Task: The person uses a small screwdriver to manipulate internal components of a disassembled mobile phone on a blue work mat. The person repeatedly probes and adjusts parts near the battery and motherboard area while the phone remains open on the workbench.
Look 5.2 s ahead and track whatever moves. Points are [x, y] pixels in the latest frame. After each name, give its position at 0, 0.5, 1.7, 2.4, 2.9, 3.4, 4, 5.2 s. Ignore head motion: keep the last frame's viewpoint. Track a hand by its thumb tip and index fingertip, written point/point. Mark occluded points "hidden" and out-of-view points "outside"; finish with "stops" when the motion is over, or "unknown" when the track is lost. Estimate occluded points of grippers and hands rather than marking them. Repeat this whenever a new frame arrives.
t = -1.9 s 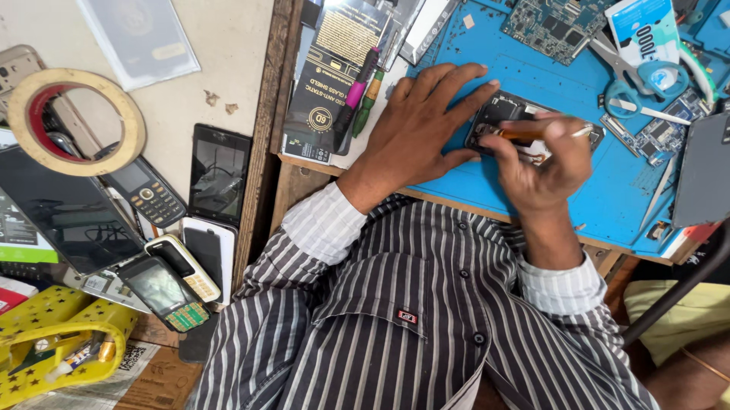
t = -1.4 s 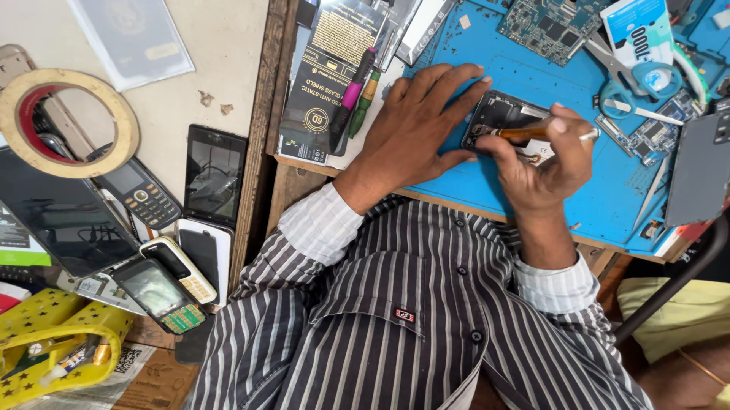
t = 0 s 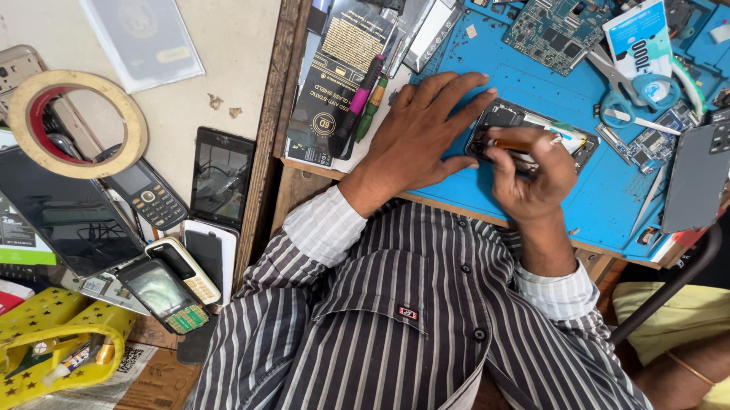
small orange screwdriver: [520, 143] [527, 143] [519, 153] [539, 69] [534, 28] [513, 9] [502, 6] [544, 85]
left hand: [475, 171]/[489, 93] [473, 171]/[488, 92] [471, 170]/[490, 93] [419, 111]/[418, 100] [432, 106]/[428, 91] [431, 104]/[428, 89] [436, 103]/[438, 84] [467, 113]/[458, 100]
right hand: [487, 149]/[541, 140] [493, 149]/[558, 142] [484, 161]/[545, 152] [509, 72]/[585, 56] [496, 35]/[575, 7] [493, 16]/outside [486, 11]/outside [508, 90]/[591, 75]

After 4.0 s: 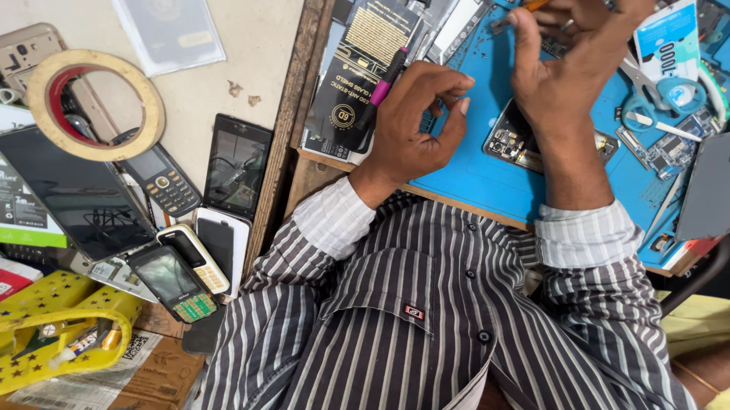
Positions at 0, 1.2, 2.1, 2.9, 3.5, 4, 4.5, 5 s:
small orange screwdriver: [537, 5] [576, 86] [553, 108] [557, 107] [559, 108] [572, 111] [584, 128] [593, 105]
left hand: [462, 101]/[466, 81] [491, 113]/[483, 100] [489, 118]/[482, 106] [491, 120]/[483, 105] [492, 122]/[489, 100] [489, 118]/[486, 105] [493, 139]/[494, 130] [481, 142]/[494, 132]
right hand: [518, 10]/outside [536, 91]/[627, 78] [523, 105]/[602, 108] [526, 108]/[606, 106] [527, 108]/[610, 106] [541, 108]/[627, 116] [557, 123]/[636, 131] [565, 101]/[640, 109]

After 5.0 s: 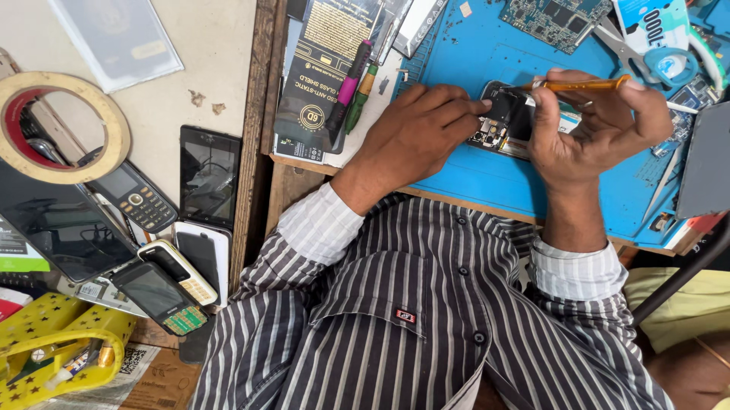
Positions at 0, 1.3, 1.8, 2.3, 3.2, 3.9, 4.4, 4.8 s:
small orange screwdriver: [567, 85] [562, 75] [564, 72] [561, 81] [544, 108] [547, 114] stops
left hand: [461, 131]/[473, 120] [467, 114]/[453, 104] [470, 144]/[463, 130] [469, 137]/[459, 129] [475, 127]/[463, 111] [477, 131]/[470, 109] [473, 124]/[467, 110] [473, 124]/[467, 110]
right hand: [540, 82]/[614, 87] [502, 96]/[586, 74] [511, 90]/[589, 69] [504, 102]/[582, 76] [504, 119]/[602, 94] [507, 122]/[605, 109] [511, 120]/[608, 109] [505, 125]/[597, 112]

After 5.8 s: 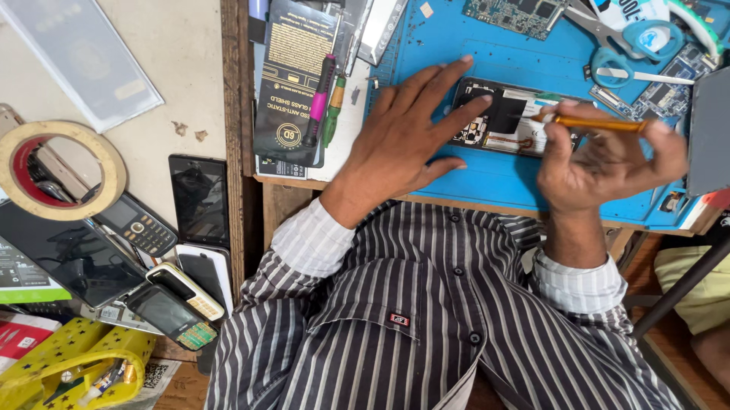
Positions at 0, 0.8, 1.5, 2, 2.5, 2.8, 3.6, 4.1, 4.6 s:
small orange screwdriver: [591, 123] [618, 138] [634, 115] [625, 114] [631, 117] [627, 117] [688, 149] [674, 135] [653, 129]
left hand: [460, 169]/[484, 102] [461, 164]/[479, 95] [449, 158]/[452, 104] [452, 157]/[454, 111] [451, 155]/[455, 107] [449, 156]/[454, 105] [507, 178]/[550, 116] [522, 171]/[548, 135] [522, 160]/[556, 132]
right hand: [555, 116]/[645, 123] [582, 135]/[685, 144] [634, 115]/[626, 112] [620, 120]/[620, 120] [620, 126]/[661, 118] [610, 123]/[679, 116] [649, 136]/outside [637, 125]/outside [614, 121]/[706, 135]

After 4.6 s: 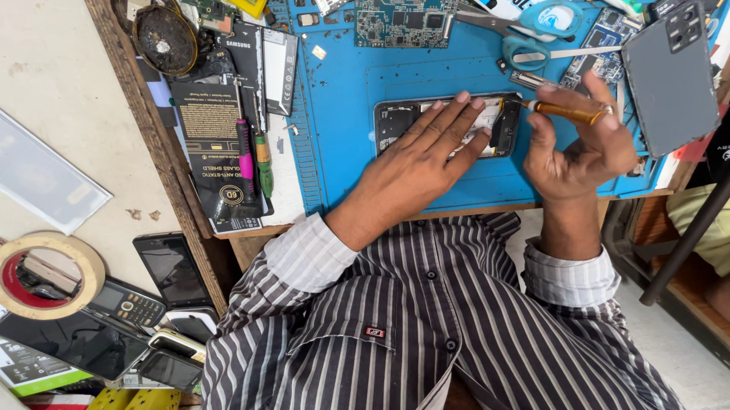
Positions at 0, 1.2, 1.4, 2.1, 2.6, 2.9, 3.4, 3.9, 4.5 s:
small orange screwdriver: [561, 112] [554, 103] [558, 100] [578, 106] [582, 98] [565, 104] [566, 102] [572, 102] [570, 93]
left hand: [459, 163]/[483, 129] [458, 174]/[485, 119] [436, 174]/[447, 105] [437, 173]/[441, 114] [436, 173]/[437, 109] [436, 175]/[436, 107] [436, 174]/[438, 109] [435, 174]/[438, 111] [432, 177]/[436, 115]
right hand: [530, 108]/[604, 112] [524, 115]/[606, 95] [526, 115]/[621, 90] [518, 112]/[599, 105] [530, 114]/[614, 95] [527, 118]/[613, 101] [523, 112]/[625, 93] [525, 115]/[616, 93] [521, 111]/[609, 89]

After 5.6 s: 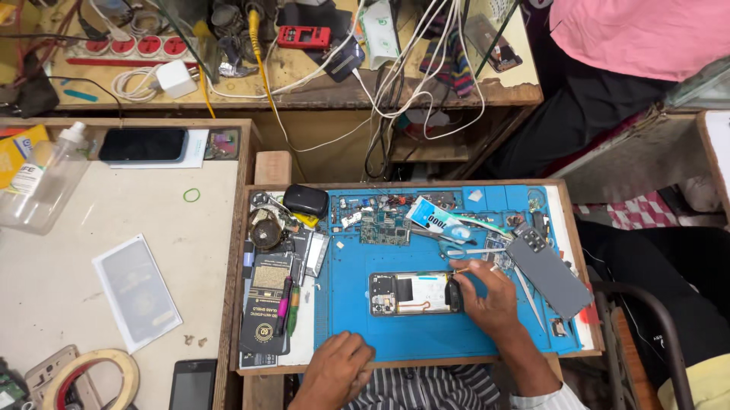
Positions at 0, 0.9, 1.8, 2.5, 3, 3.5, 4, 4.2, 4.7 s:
small orange screwdriver: [469, 269] [479, 272] [491, 283] [380, 258] [336, 266] [396, 260] [353, 270] [335, 288] [340, 270]
left hand: [366, 377]/[370, 359] [427, 334]/[431, 274] [433, 348]/[434, 304] [411, 387]/[402, 376] [348, 349]/[336, 351] [365, 307]/[349, 284] [325, 341]/[317, 331] [329, 346]/[321, 334] [345, 310]/[339, 295]
right hand: [455, 276]/[476, 261] [462, 281]/[489, 264] [471, 289]/[506, 272] [376, 270]/[389, 244] [332, 277]/[341, 252] [388, 267]/[411, 240] [357, 284]/[349, 270] [340, 296]/[338, 289] [345, 277]/[348, 267]

